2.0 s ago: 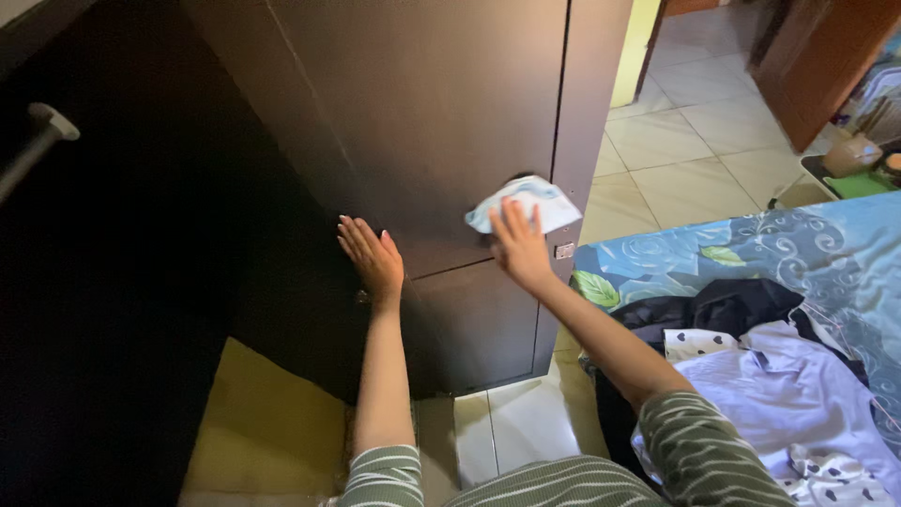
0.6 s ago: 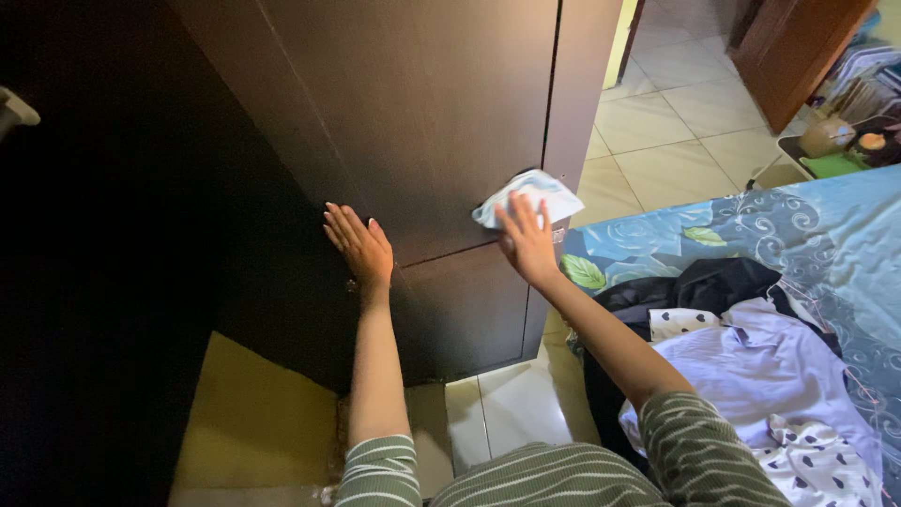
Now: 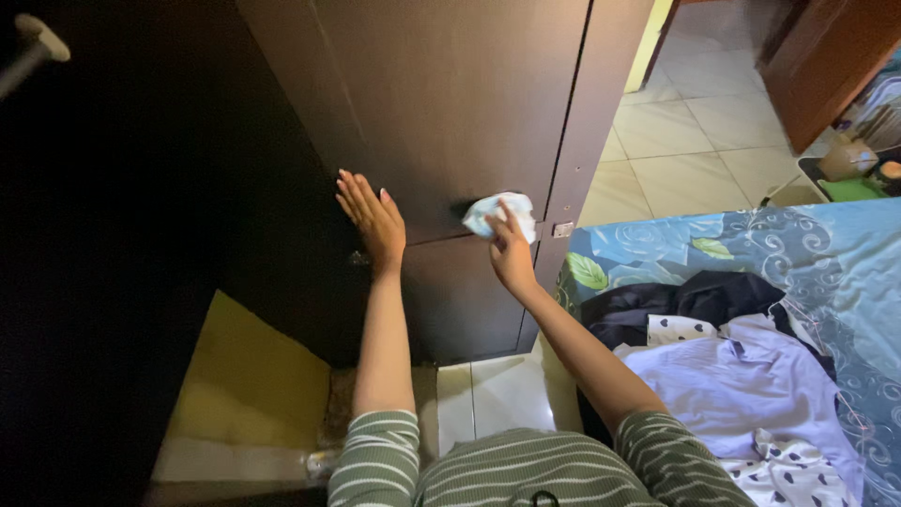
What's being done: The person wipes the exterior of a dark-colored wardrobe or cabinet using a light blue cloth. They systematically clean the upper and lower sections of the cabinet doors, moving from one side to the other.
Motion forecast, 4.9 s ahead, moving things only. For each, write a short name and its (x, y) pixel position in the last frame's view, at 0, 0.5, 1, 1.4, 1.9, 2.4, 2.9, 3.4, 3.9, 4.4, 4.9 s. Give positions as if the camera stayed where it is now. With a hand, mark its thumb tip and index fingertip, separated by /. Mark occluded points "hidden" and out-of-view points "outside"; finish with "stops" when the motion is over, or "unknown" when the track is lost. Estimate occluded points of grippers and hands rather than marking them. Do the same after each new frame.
light blue cloth: (501, 217) (473, 247) (470, 260) (479, 265) (476, 273) (444, 312) (399, 391) outside outside outside outside
left hand: (383, 192)/(355, 173) (406, 213)/(370, 194) (447, 258)/(449, 254) (452, 260)/(455, 260) (436, 264)/(447, 264) (406, 320)/(424, 328) (365, 421)/(380, 419) outside outside outside outside
right hand: (497, 247)/(485, 222) (495, 250)/(485, 234) (515, 256)/(500, 240) (518, 268)/(531, 226) (511, 264)/(505, 244) (480, 300)/(465, 279) (433, 381)/(413, 357) outside outside outside outside

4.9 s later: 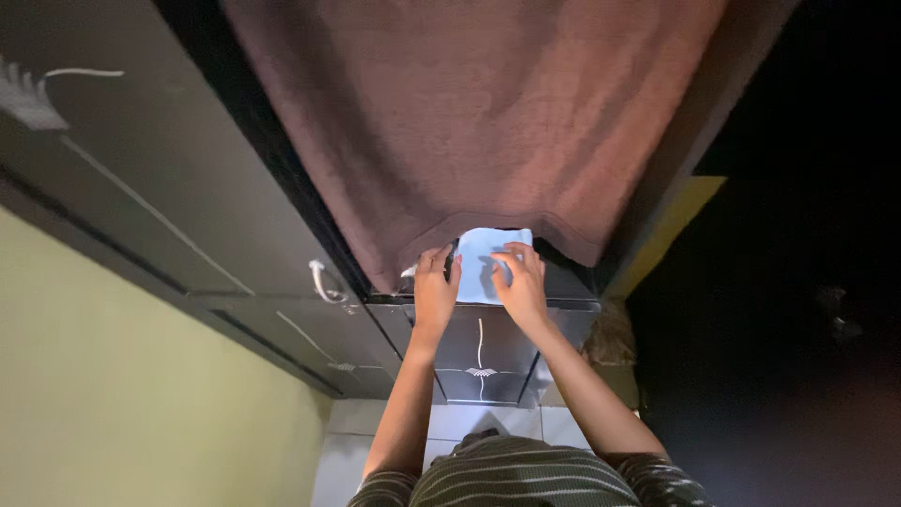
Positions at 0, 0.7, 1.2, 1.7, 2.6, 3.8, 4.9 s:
dark wardrobe door with white handle: (162, 176) (162, 176) (220, 247) (191, 325) (2, 458) outside (30, 394)
left hand: (459, 259)/(449, 245) (336, 295)/(305, 293) (344, 291)/(321, 291) (306, 343)/(297, 353) outside outside (83, 500)/outside
right hand: (495, 271)/(493, 256) (410, 286)/(405, 265) (400, 305)/(395, 281) (365, 322)/(361, 297) (245, 403)/(230, 379) (183, 399)/(164, 376) (180, 402)/(159, 385)

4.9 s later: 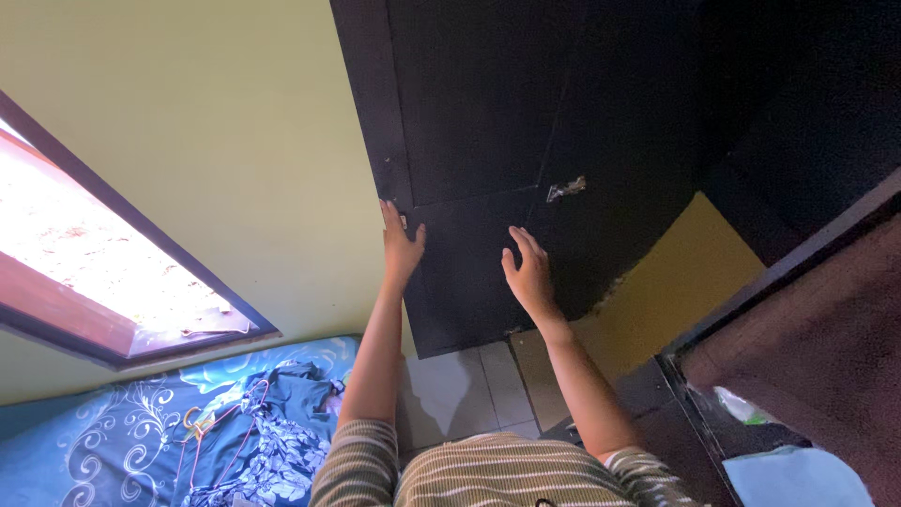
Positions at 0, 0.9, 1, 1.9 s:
left hand: (421, 227)/(387, 201) (397, 336)/(362, 323) (393, 352)/(358, 343) (324, 491)/(284, 501)
right hand: (505, 249)/(511, 229) (455, 294)/(453, 273) (450, 307)/(447, 285) (386, 392)/(377, 369)

